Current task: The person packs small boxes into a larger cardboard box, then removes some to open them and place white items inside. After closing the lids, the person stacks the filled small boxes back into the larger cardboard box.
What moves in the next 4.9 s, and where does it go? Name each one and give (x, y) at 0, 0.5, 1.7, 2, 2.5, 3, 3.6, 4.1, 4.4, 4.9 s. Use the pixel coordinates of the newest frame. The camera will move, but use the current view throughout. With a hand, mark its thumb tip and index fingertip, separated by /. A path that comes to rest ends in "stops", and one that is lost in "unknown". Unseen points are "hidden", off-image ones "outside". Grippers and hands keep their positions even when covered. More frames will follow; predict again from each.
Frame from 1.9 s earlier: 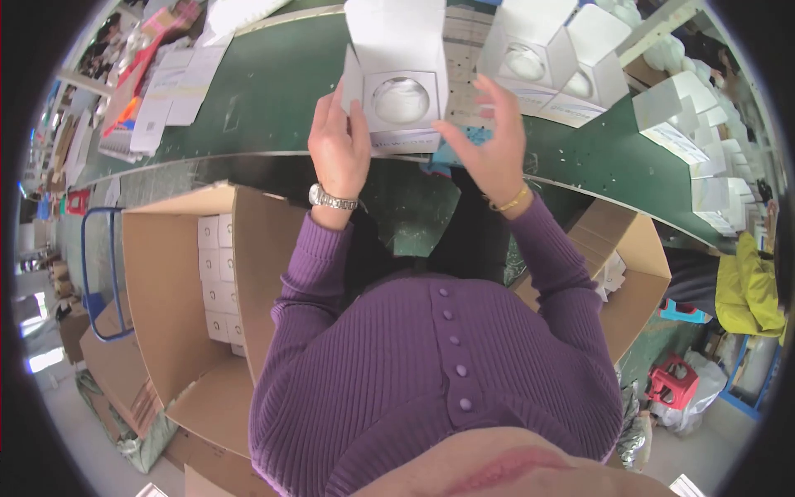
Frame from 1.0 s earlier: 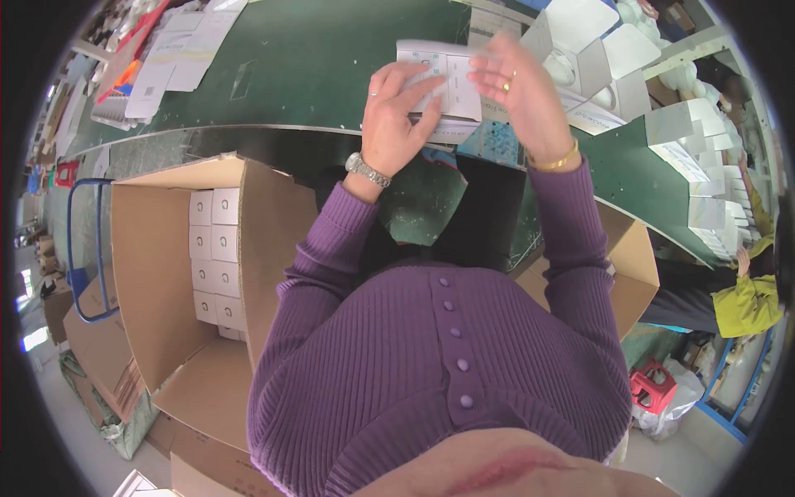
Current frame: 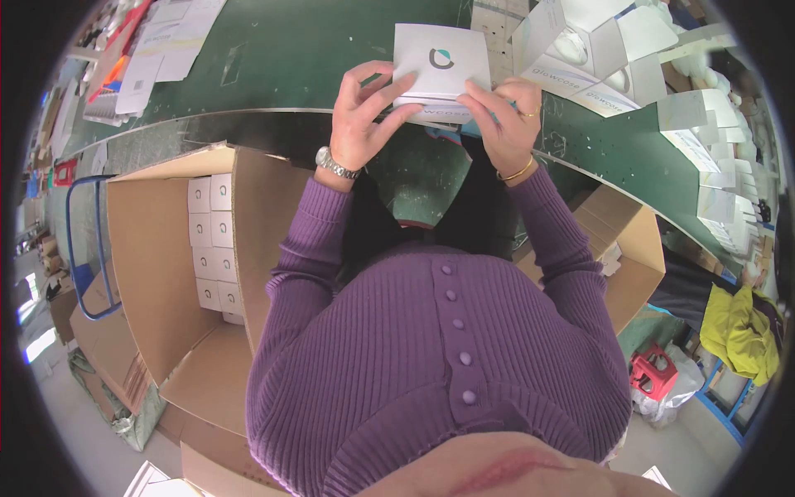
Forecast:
white glowcose product box: (440, 75) (423, 45) (363, 16) stops
white glowcose product box: (555, 52) (555, 48) (490, 87) (494, 89) (497, 93) (498, 96) (488, 61) (435, 8) stops
white glowcose product box: (621, 80) (621, 80) (621, 80) (621, 80) (621, 80) (621, 80) (621, 80) (621, 80) (621, 77) (542, 99)
left hand: (421, 107)/(416, 81) (432, 79)/(453, 57) (497, 97)/(503, 70) (488, 96)/(496, 77) (474, 101)/(481, 56) (468, 110)/(478, 96) (447, 100)/(447, 68) (406, 111)/(407, 90) (438, 111)/(446, 91) (478, 84)/(491, 49)
right hand: (460, 98)/(467, 88) (543, 71)/(553, 55) (513, 117)/(506, 119) (583, 46)/(571, 29) (521, 127)/(530, 102) (515, 121)/(528, 111) (492, 99)/(504, 78) (513, 32)/(524, 16) (596, 69)/(610, 77) (567, 131)/(556, 135)

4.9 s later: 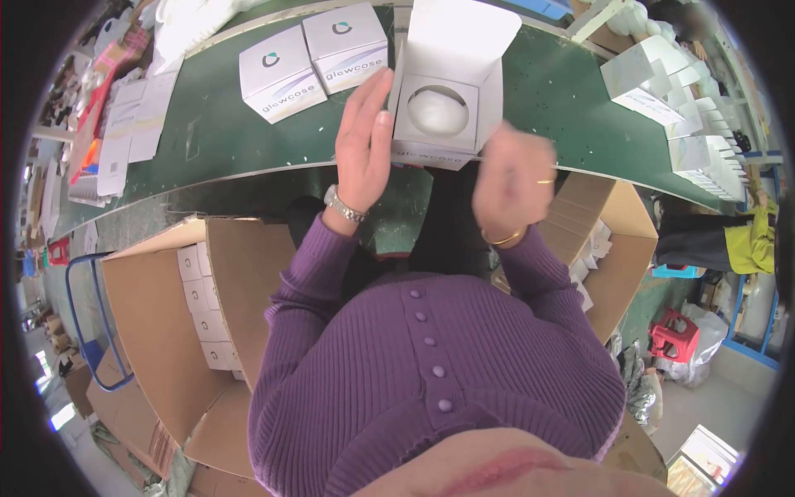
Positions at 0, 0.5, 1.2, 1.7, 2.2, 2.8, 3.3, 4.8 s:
white glowcose product box: (441, 112) (444, 118) (429, 118) (440, 123) (438, 123) (397, 37) (409, 37) (409, 37)
white glowcose product box: (634, 80) (634, 80) (634, 80) (634, 80) (634, 80) (634, 80) (633, 78) (605, 71)
open white product box: hidden hidden hidden hidden hidden (670, 98) (669, 96) (636, 91)
open white product box: hidden hidden hidden hidden hidden hidden (683, 113) (659, 105)
left hand: (387, 116)/(393, 78) (432, 121)/(445, 105) (424, 131)/(413, 91) (401, 139)/(406, 115) (409, 146)/(409, 134) (398, 160)/(396, 140) (395, 154)/(394, 143) (397, 142)/(402, 135)
right hand: (478, 133)/(470, 140) (460, 122)/(452, 116) (470, 138)/(474, 112) (465, 146)/(472, 132) (455, 160)/(459, 145) (440, 60)/(442, 28) (645, 89)/(650, 91) (667, 108)/(666, 115)

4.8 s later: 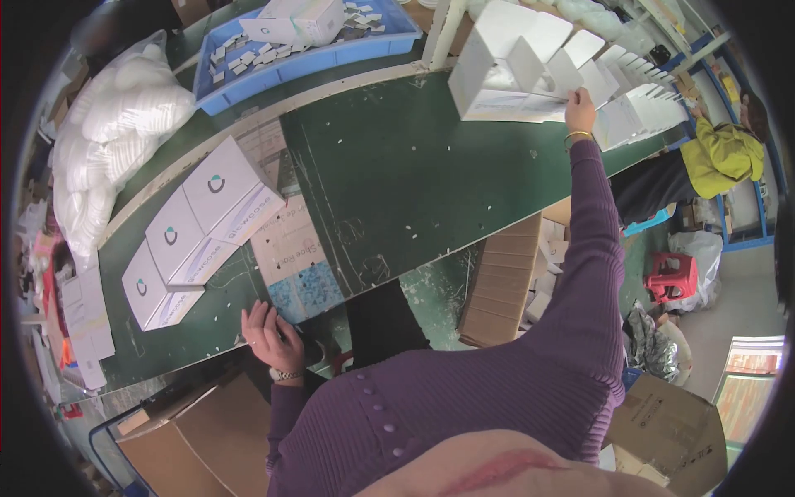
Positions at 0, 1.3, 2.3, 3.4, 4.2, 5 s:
white glowcose product box: (484, 84) (292, 402) (306, 346) (309, 337) (304, 329) hidden
open white product box: (527, 92) (479, 119) stops
open white product box: (559, 94) (508, 151) stops
left hand: (273, 318)/(274, 310) (282, 344)/(258, 301) (328, 302)/(329, 284) (310, 326)/(303, 314) (332, 333)/(294, 281) outside
right hand: (571, 91)/(572, 98) (345, 331)/(340, 328) (373, 226)/(357, 225) (358, 303)/(349, 297) (343, 326)/(349, 279) (271, 407)/(245, 392)

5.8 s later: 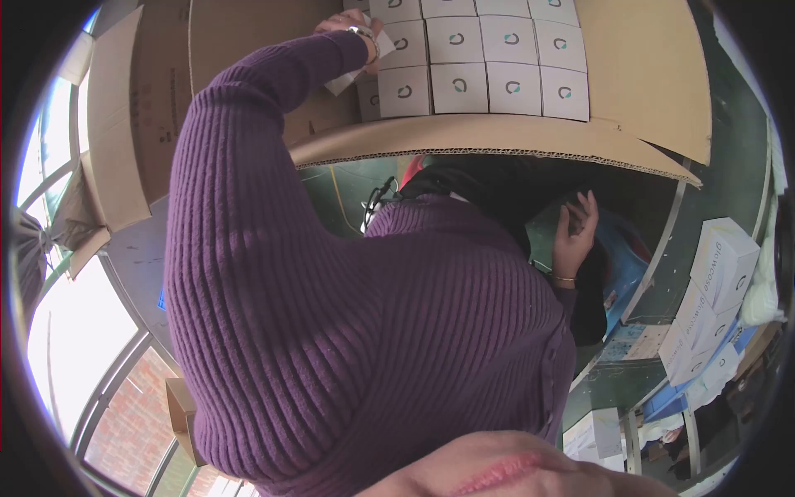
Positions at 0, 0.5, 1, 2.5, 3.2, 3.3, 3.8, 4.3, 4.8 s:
white glowcose product box: (724, 252) (724, 252) (724, 252) (724, 252) (724, 252) (724, 252) (721, 252) (677, 100) (464, 23)
white glowcose product box: (358, 56) (353, 64) (355, 89) hidden (367, 99) stops
left hand: (371, 64)/(370, 23) (385, 66)/(364, 22) (395, 84)/(370, 63) (394, 81)/(356, 80) outside outside (677, 68)/(687, 27) (678, 46)/(660, 16) (464, 18)/outside
right hand: (567, 208)/(590, 194) (550, 204)/(570, 187) (544, 199)/(563, 182) (536, 193)/(557, 182) (668, 270)/(682, 267) (703, 297)/(723, 311) (711, 261)/(756, 260) (650, 99)/(746, 99) (555, 142)/(589, 136)

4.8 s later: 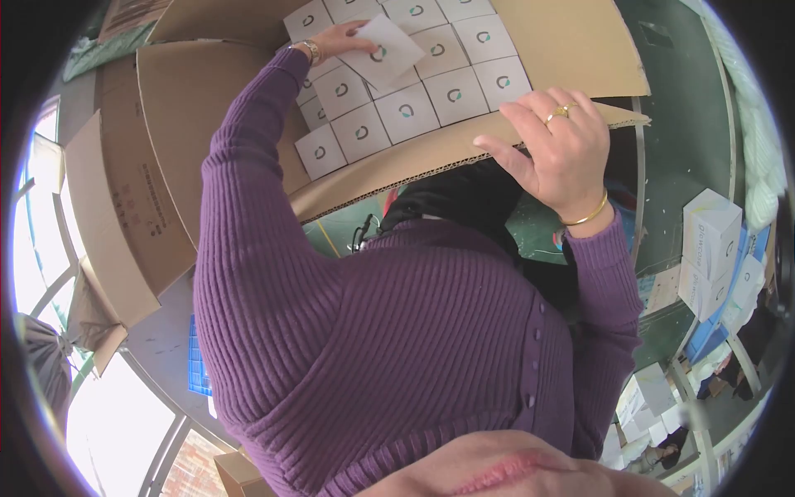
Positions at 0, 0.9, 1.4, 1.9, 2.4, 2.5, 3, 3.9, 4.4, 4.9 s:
white glowcose product box: (383, 52) (291, 100) (293, 119) (302, 114) stops
white glowcose product box: (712, 230) (712, 230) (712, 230) (710, 219) (680, 151) (674, 137) (670, 144) (264, 59) (278, 66) (275, 75)
left hand: (378, 49)/(373, 23) (297, 117)/(284, 70) (304, 144)/(294, 96) (306, 46)/(306, 30) outside (524, 2)/outside (676, 180)/(712, 132) (275, 76)/(251, 34) (276, 94)/(258, 50) (265, 96)/(258, 44)
right hand: (475, 138)/(512, 117) (493, 119)/(509, 111) (480, 113)/(498, 108) (701, 213)/(746, 200) (691, 168)/(734, 151) (688, 154)/(733, 140) (712, 181)/(726, 176) (540, 53)/(541, 47) (534, 52)/(528, 43) (543, 55)/(541, 52)

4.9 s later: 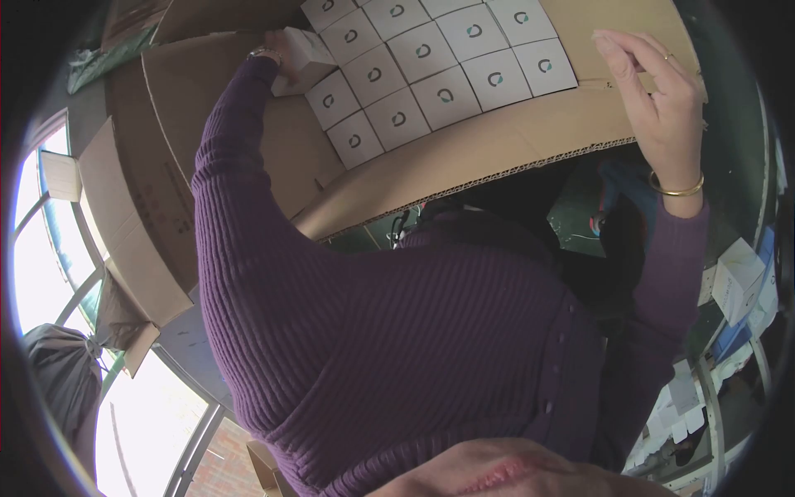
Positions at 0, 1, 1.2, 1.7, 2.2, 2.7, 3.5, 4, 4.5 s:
white glowcose product box: (738, 280) (738, 280) (741, 279) (735, 292) hidden (431, 17) (354, 17) (287, 30) (284, 23)
left hand: (292, 81)/(278, 28) (308, 55)/(309, 43) (306, 4)/outside outside (645, 9)/outside outside (364, 38)/outside (294, 52)/(283, 7) (307, 36)/(279, 2)
right hand: (611, 53)/(606, 48) (736, 227)/(763, 223) (729, 286)/(761, 288) (726, 297)/(759, 286) unknown

